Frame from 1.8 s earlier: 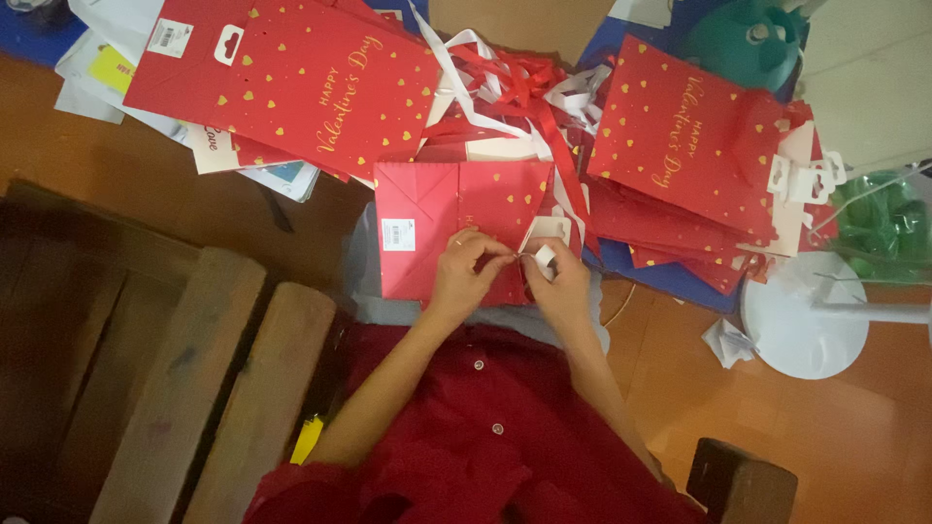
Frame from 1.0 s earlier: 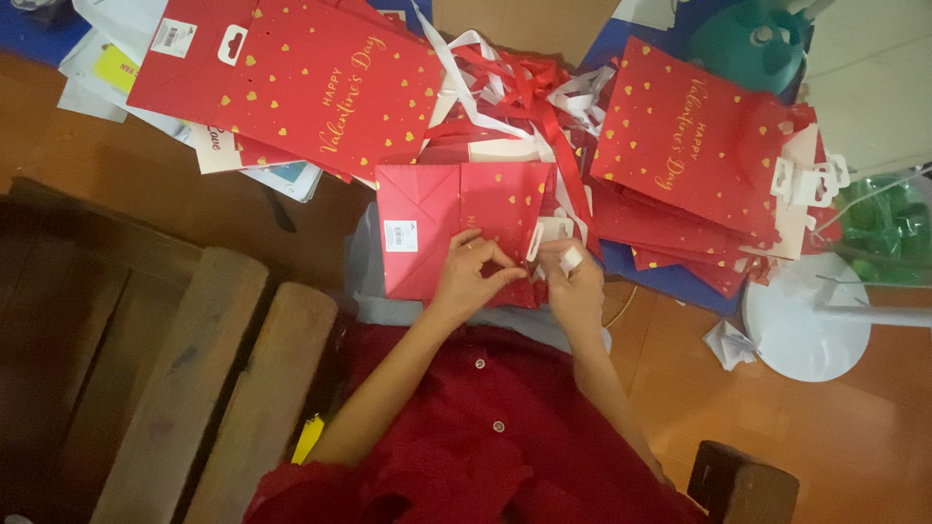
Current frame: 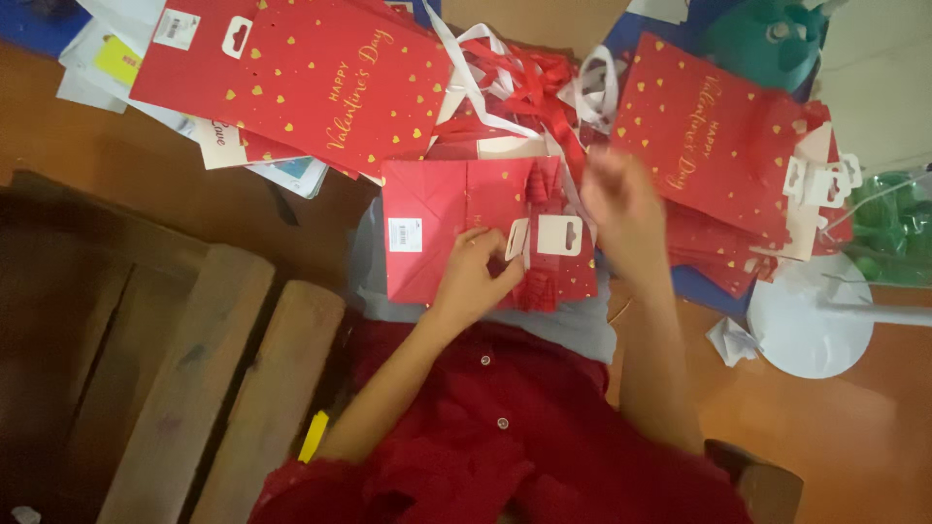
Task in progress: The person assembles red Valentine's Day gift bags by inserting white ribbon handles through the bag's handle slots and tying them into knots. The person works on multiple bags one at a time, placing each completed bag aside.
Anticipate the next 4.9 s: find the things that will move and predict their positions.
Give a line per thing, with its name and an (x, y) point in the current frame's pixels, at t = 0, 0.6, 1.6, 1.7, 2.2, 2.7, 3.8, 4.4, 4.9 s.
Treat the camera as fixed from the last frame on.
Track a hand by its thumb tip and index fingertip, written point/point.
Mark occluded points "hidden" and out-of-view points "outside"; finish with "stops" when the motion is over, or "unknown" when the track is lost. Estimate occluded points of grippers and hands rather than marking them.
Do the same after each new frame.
red Valentine's gift bag: (463, 230) (498, 208) (346, 88) stops
red Valentine's gift bag: hidden hidden (487, 234) (484, 232) (484, 226) (481, 224) (463, 226) (466, 232) (465, 235)
white ribbon handle: hidden hidden hidden hidden (554, 223) (554, 223) (523, 239) (513, 265) (508, 261)
long white ribbon: (530, 134) (530, 134) (530, 134) (530, 134) (502, 125) stops
left hand: (519, 263)/(500, 261) (526, 262)/(528, 250) (548, 285)/(545, 232) (545, 310)/(544, 243) (496, 292)/(538, 246) (502, 307)/(518, 246) (516, 243)/(512, 246) (525, 239)/(525, 242) (521, 236)/(521, 237)
right hand: (590, 190)/(595, 156) (588, 231)/(599, 202) (551, 228)/(554, 203) (539, 208)/(552, 170) (517, 124)/(549, 60) (570, 123)/(576, 83) (563, 237)/(555, 214) (549, 235)/(553, 208) (572, 235)/(589, 213)

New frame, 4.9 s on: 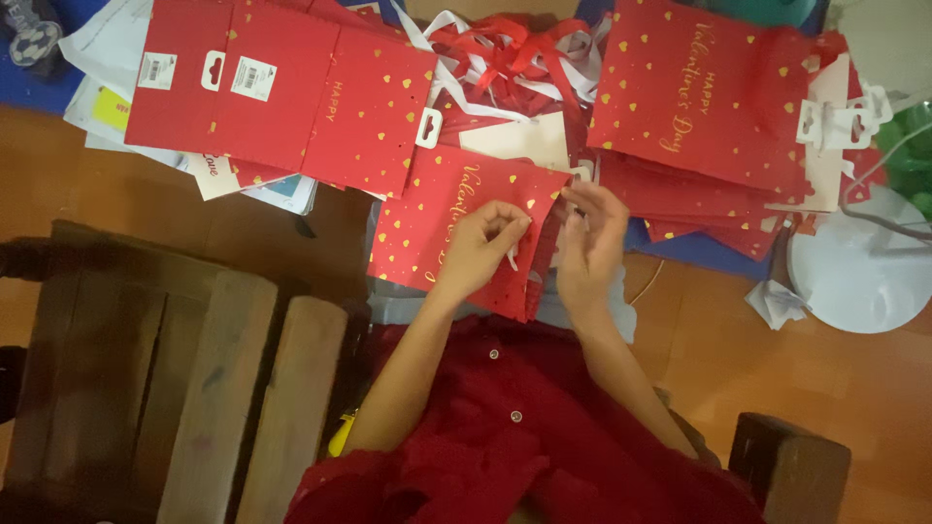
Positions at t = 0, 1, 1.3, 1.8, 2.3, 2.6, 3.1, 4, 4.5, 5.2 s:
white ribbon handle: (514, 250) (516, 244) (517, 240) (510, 235) (506, 221) (497, 216) (476, 217) (506, 202) (506, 215) (502, 213)
left hand: (524, 223)/(525, 225) (505, 238)/(510, 243) (532, 225)/(524, 223) (507, 212)/(509, 212) (524, 221)/(521, 203) (495, 198)/(498, 200) (502, 197)/(502, 203) (518, 211)/(511, 213) (529, 219)/(521, 207) (520, 217)/(515, 213)
right hand: (575, 217)/(589, 192) (538, 223)/(536, 217) (549, 217)/(551, 216) (542, 215)/(544, 212) stops

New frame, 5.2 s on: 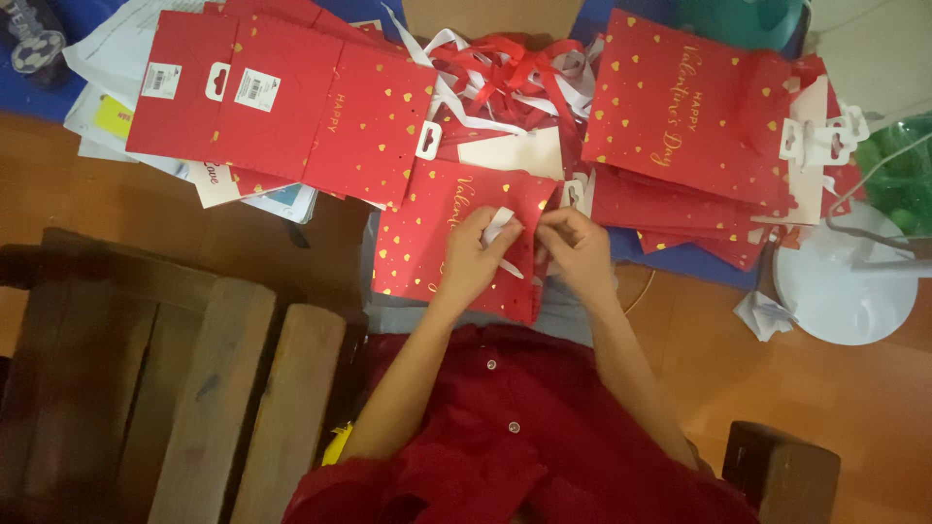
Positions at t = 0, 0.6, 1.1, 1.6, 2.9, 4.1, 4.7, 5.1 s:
white ribbon handle: (498, 224) (493, 222) (472, 238) (517, 267) (516, 230) (522, 253) (518, 266) (512, 263)
left hand: (516, 228)/(510, 224) (508, 221)/(506, 221) (483, 216)/(447, 177) (542, 295)/(514, 267) (508, 242)/(491, 252) (515, 242)/(501, 254) (509, 248)/(493, 258) (507, 249)/(493, 259)
right hand: (539, 226)/(537, 225) (534, 232)/(536, 231) (534, 230)/(538, 235) (542, 220)/(542, 223) (514, 280)/(517, 270) (540, 259)/(544, 253) (537, 269)/(543, 242) (523, 284)/(523, 274)

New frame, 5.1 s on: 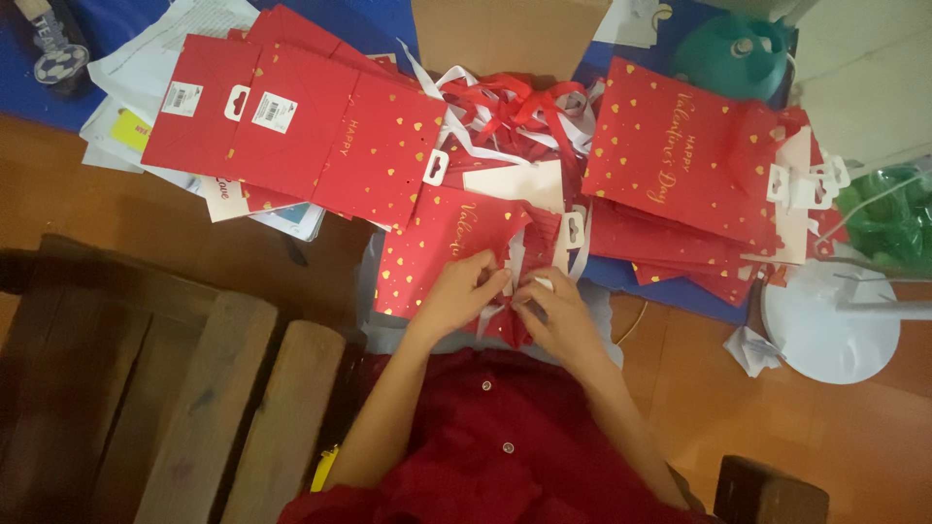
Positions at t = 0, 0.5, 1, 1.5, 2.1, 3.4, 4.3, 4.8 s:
white ribbon handle: (510, 288) (509, 288) (510, 285) (511, 285) (517, 279) (527, 281) stops
left hand: (505, 274)/(491, 283) (506, 274)/(486, 285) (505, 274)/(488, 284) (504, 274)/(483, 285) (505, 274)/(490, 285) (510, 282)/(504, 288) (504, 303)/(510, 286) (501, 309)/(505, 298)

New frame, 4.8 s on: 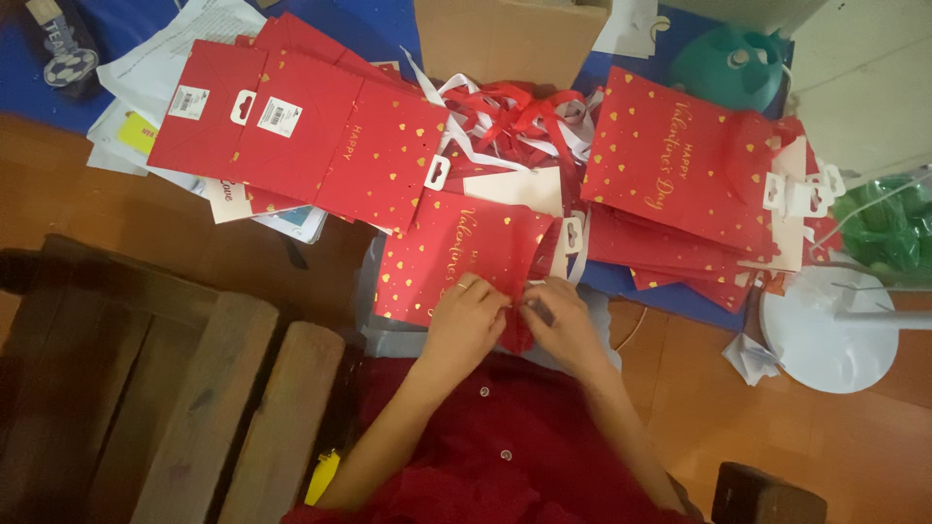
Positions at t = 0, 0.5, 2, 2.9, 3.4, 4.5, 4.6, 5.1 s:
red Valentine's gift bag: (462, 266) (460, 266) (451, 264) (461, 269) (521, 238) (474, 257) stops
white ribbon handle: (533, 285) (532, 286) (573, 212) (485, 123) stops
white ribbon handle: hidden hidden hidden hidden (609, 269) (524, 274) stops
left hand: (500, 314)/(504, 303) (505, 308)/(503, 300) (502, 307)/(490, 301) (499, 307)/(497, 304) (535, 356)/(534, 359) (516, 278)/(510, 271) (515, 279)/(509, 271) (518, 264)/(516, 259)
right hand: (523, 309)/(525, 300) (526, 307)/(528, 296) (554, 236)/(549, 221) (549, 272)/(521, 254) (588, 268)/(585, 265) (542, 267)/(545, 231) (541, 266)/(543, 240) (535, 268)/(537, 271)

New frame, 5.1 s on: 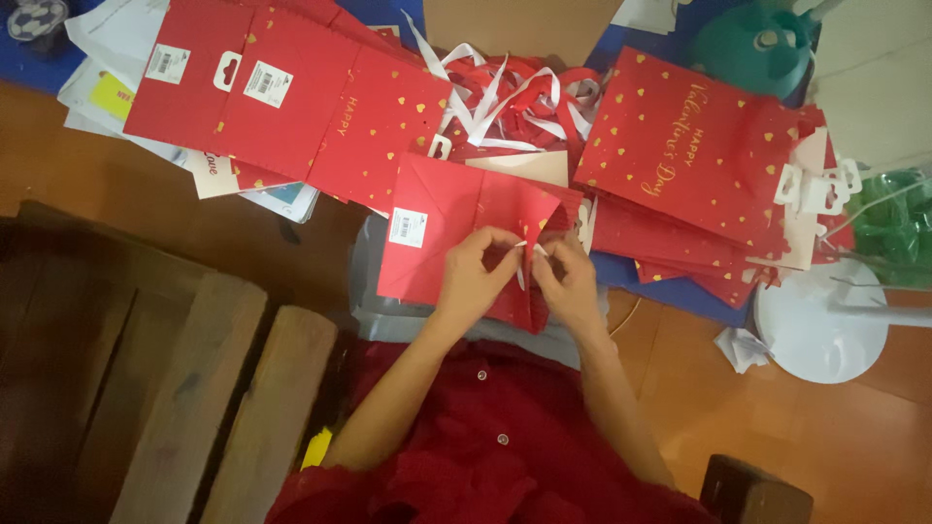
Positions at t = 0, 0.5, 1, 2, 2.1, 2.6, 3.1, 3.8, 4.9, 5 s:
red Valentine's gift bag: (472, 240) (470, 256) (449, 245) stops
white ribbon handle: (521, 262) (515, 275) (500, 264) (497, 250) (491, 243) (486, 243) (488, 241) (482, 244) (468, 227) (459, 225)
left hand: (518, 250)/(517, 244) (512, 262)/(510, 260) (491, 246)/(500, 237) (507, 244)/(502, 241) (495, 237)/(490, 232) (501, 238)/(498, 239) (506, 245)/(504, 242) (508, 246)/(503, 243) (507, 247)/(502, 243) (500, 239)/(496, 236)
right hand: (535, 253)/(537, 257) (541, 261)/(541, 273) (526, 251)/(520, 241) stops

